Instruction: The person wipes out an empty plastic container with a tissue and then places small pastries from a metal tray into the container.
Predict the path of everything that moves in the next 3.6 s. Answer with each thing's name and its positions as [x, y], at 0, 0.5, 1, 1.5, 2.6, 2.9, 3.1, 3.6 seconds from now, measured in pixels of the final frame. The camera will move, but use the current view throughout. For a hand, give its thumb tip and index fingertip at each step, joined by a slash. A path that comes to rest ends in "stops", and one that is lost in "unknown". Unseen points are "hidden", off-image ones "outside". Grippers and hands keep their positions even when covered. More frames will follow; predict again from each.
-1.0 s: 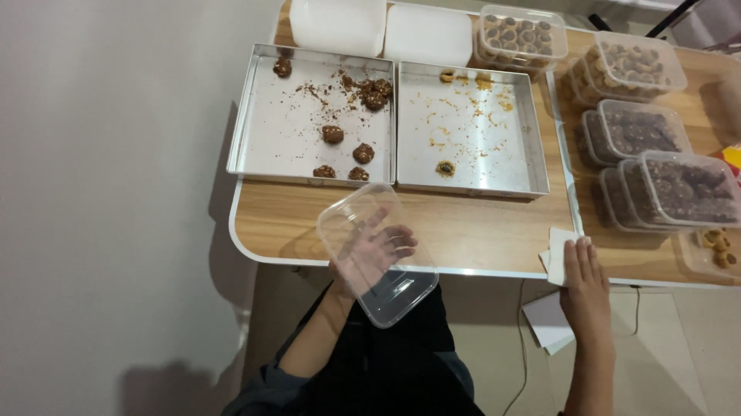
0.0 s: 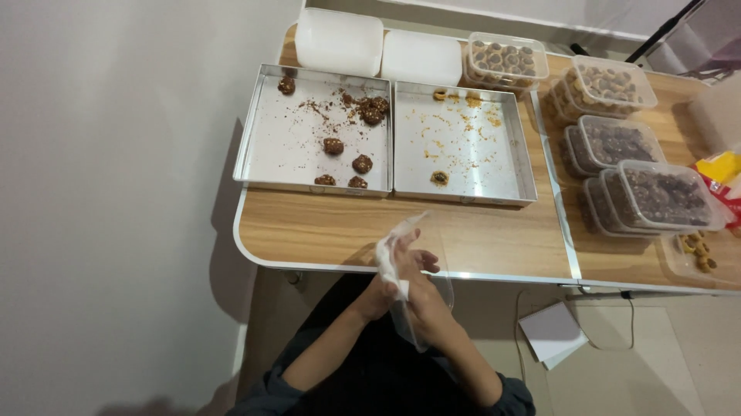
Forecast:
empty clear plastic container: [415, 281] [381, 259] [374, 265] [389, 274] [377, 268] [396, 270] [408, 272] [417, 275]
white tissue: [391, 266] [383, 323] [414, 295] [364, 263] [394, 324] [407, 320] [411, 308] [431, 292]
left hand: [394, 287]/[419, 237] [356, 272]/[380, 227] [344, 276]/[378, 218] [346, 285]/[390, 226] [377, 307]/[361, 234] [403, 312]/[381, 232] [408, 315]/[397, 239] [413, 316]/[396, 237]
right hand: [393, 290]/[390, 251] [394, 340]/[374, 329] [430, 300]/[409, 281] [373, 281]/[362, 256] [404, 336]/[396, 336] [407, 332]/[418, 346] [422, 324]/[417, 319] [437, 308]/[436, 276]

